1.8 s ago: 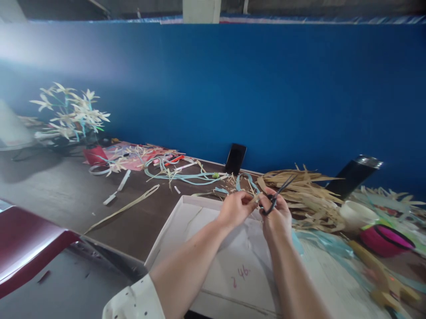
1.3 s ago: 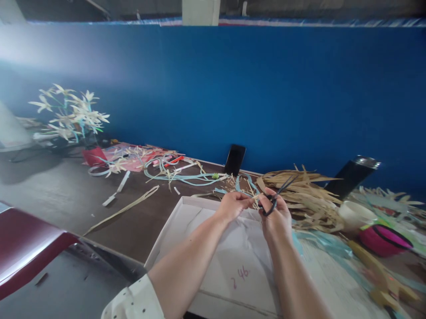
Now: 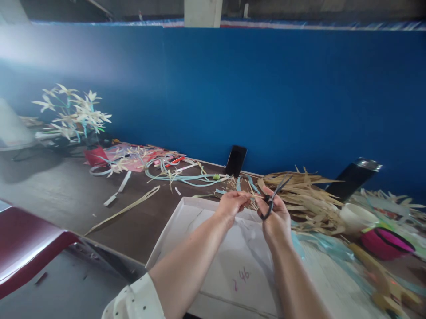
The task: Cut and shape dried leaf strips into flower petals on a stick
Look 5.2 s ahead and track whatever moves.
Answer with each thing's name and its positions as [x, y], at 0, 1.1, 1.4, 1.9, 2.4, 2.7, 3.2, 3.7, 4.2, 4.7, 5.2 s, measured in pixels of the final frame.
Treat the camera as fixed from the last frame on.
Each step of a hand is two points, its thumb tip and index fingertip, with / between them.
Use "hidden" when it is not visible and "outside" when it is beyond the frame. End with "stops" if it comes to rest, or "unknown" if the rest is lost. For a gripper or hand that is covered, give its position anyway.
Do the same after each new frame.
black-handled scissors: [272, 198] [276, 199] [272, 198] [255, 202] [247, 210] [247, 209] [248, 210] [248, 210] [251, 208] [262, 200] [262, 203]
small dried leaf strip: [253, 196] [254, 195] [253, 196] [236, 183] [233, 182] [233, 182] [233, 182] [232, 183] [232, 181] [244, 194] [247, 197]
left hand: [252, 194]/[250, 197] [256, 197]/[255, 198] [253, 194]/[249, 199] [238, 183]/[237, 187] [235, 183]/[235, 188] [235, 184]/[235, 189] [235, 185]/[235, 189] [235, 185]/[233, 191] [235, 185]/[233, 190] [245, 196]/[244, 197] [251, 200]/[248, 201]
right hand: [258, 198]/[264, 188] [262, 197]/[268, 190] [258, 197]/[264, 190] [249, 201]/[245, 197] [240, 211]/[236, 207] [241, 210]/[237, 206] [241, 211]/[237, 208] [240, 210]/[237, 210] [242, 207]/[239, 204] [250, 203]/[252, 192] [250, 203]/[251, 194]

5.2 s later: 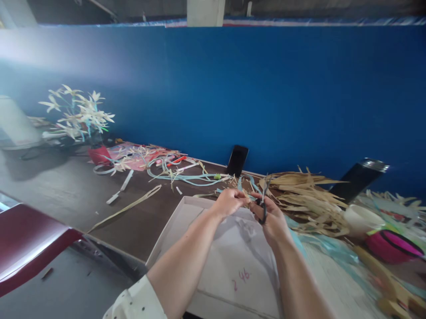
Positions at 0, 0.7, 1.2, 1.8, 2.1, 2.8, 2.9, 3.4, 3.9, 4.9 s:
black-handled scissors: [263, 203] [264, 200] [263, 201] [263, 200] [264, 201] [267, 200] [261, 202] [247, 208] stops
small dried leaf strip: [248, 197] [250, 192] [248, 193] [247, 195] [248, 193] [249, 190] [244, 188] [236, 180] [237, 182] [240, 184]
left hand: [252, 200]/[249, 202] [252, 192]/[250, 194] [248, 190]/[247, 192] [247, 189]/[246, 190] [249, 191]/[248, 192] [250, 193]/[248, 195] [246, 188]/[245, 192] [238, 182]/[238, 187] [239, 184]/[238, 187] [242, 188]/[241, 191]
right hand: [251, 204]/[252, 194] [252, 202]/[254, 193] [251, 202]/[252, 192] [252, 200]/[251, 190] [251, 202]/[253, 192] [253, 200]/[255, 192] [252, 201]/[250, 194] [241, 209]/[236, 203] stops

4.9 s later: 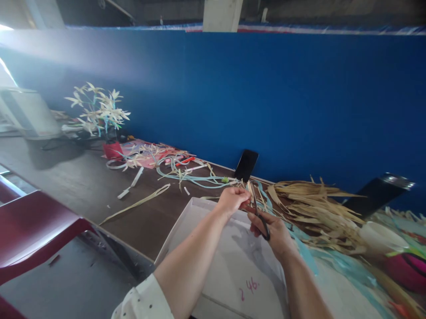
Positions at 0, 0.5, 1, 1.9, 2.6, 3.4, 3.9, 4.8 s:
black-handled scissors: [258, 215] [260, 216] [271, 210] [256, 217] [255, 216] [257, 211] [257, 209] [255, 211]
small dried leaf strip: [250, 190] [252, 192] [254, 194] [259, 194] [255, 193] [251, 186] [242, 181] [241, 180]
left hand: [252, 194]/[251, 196] [257, 195]/[254, 199] [257, 196]/[254, 200] [260, 199]/[258, 200] [257, 196]/[254, 196] [256, 190]/[253, 195] [247, 185]/[245, 187] [245, 183]/[242, 187]
right hand: [251, 215]/[245, 211] [251, 213]/[246, 211] [261, 207]/[259, 204] [247, 219]/[256, 213] [249, 216]/[250, 210] [260, 216]/[249, 214] [258, 211]/[251, 206] [254, 217]/[250, 211]

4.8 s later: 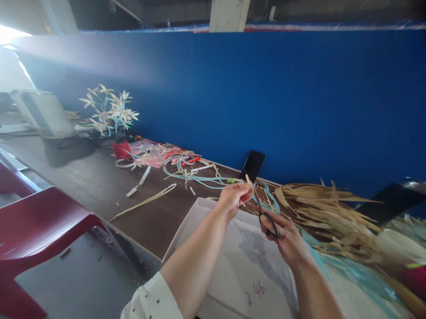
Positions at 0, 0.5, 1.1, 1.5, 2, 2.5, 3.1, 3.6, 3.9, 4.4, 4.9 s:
black-handled scissors: [263, 214] [264, 214] [265, 213] [264, 213] [265, 213] [266, 214] [265, 214] [273, 210] [272, 213] [271, 211] hidden
small dried leaf strip: [249, 182] [249, 182] [249, 182] [248, 182] [253, 184] [254, 186] [253, 186] [256, 186] [258, 189] stops
left hand: [253, 185]/[250, 188] [253, 184]/[250, 188] [253, 184]/[251, 187] [253, 184]/[250, 187] [258, 189]/[254, 191] [260, 191]/[255, 193] [259, 191]/[255, 193] [261, 191]/[257, 194] [262, 193]/[259, 196] [266, 198]/[260, 199] [264, 195]/[260, 197]
right hand: [263, 219]/[257, 213] [262, 219]/[257, 213] [265, 215]/[259, 211] [263, 217]/[257, 211] [264, 216]/[258, 213] [263, 217]/[258, 213] [261, 217]/[257, 209] [267, 211]/[266, 204] [265, 212]/[271, 209] [267, 210]/[275, 221] unknown

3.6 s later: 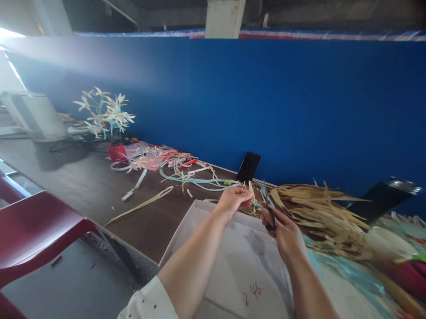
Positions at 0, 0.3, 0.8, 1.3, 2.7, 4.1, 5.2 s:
black-handled scissors: [268, 211] [267, 214] [267, 212] hidden [336, 284] stops
small dried leaf strip: [251, 188] [253, 191] [257, 194] [255, 192] [239, 180] [253, 195] [261, 210]
left hand: [256, 193]/[252, 196] [257, 194]/[254, 198] [261, 199]/[256, 200] [259, 196]/[255, 198] [242, 182]/[241, 184] [255, 199]/[253, 200] [263, 215]/[260, 216]
right hand: [262, 212]/[262, 205] [260, 213]/[267, 210] [262, 211]/[270, 222] unknown

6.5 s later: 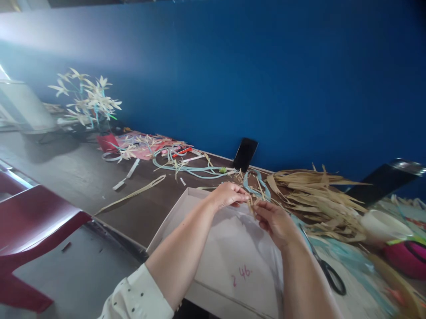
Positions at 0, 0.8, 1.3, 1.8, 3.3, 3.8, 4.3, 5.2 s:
small dried leaf strip: [252, 203] [252, 203] [249, 205] [250, 207] [244, 219] stops
left hand: [253, 198]/[250, 198] [251, 191]/[248, 194] [250, 203]/[246, 203] [256, 199]/[251, 199] [234, 174]/[235, 181] [246, 173]/[244, 180] [242, 172]/[240, 175] [235, 191]/[234, 192]
right hand: [253, 205]/[254, 208] [255, 206]/[255, 205] [252, 206]/[252, 207] [249, 207]/[251, 209] [293, 195]/[288, 200] [294, 195]/[289, 202] [294, 195]/[289, 202] [288, 194]/[284, 200]

